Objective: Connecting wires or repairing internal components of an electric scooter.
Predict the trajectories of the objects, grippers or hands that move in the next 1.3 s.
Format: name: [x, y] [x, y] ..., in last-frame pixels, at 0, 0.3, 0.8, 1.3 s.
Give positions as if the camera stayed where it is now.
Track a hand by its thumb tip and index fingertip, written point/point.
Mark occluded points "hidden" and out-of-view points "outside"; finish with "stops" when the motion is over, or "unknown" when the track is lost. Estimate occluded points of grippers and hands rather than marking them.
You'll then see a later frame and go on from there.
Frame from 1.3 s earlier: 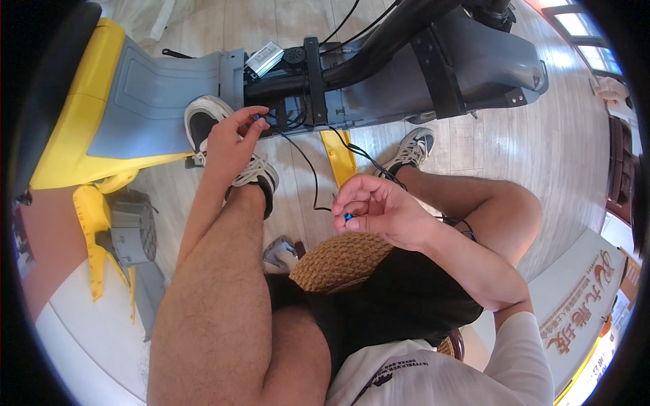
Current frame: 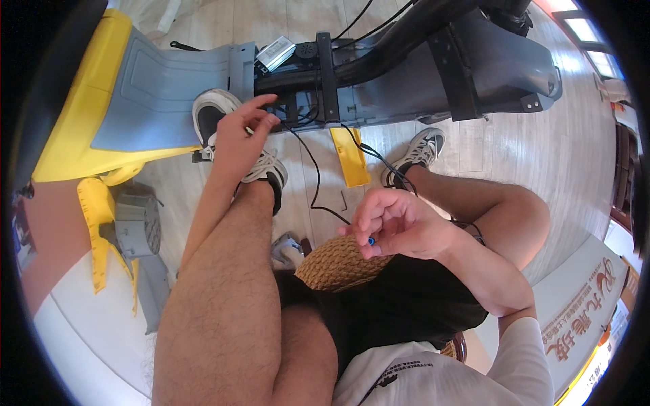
long black cable with blue connector: [317, 190] [322, 177] [300, 171] [301, 169]
long tangled black cable: [392, 170] [392, 170] [414, 213] [479, 166]
left hand: [277, 123]/[279, 103] [324, 212]/[336, 198] [256, 117]/[264, 130] [259, 111]/[264, 126]
right hand: [376, 256]/[370, 228] [361, 246]/[364, 218] [393, 182]/[392, 193] [485, 153]/[485, 174]

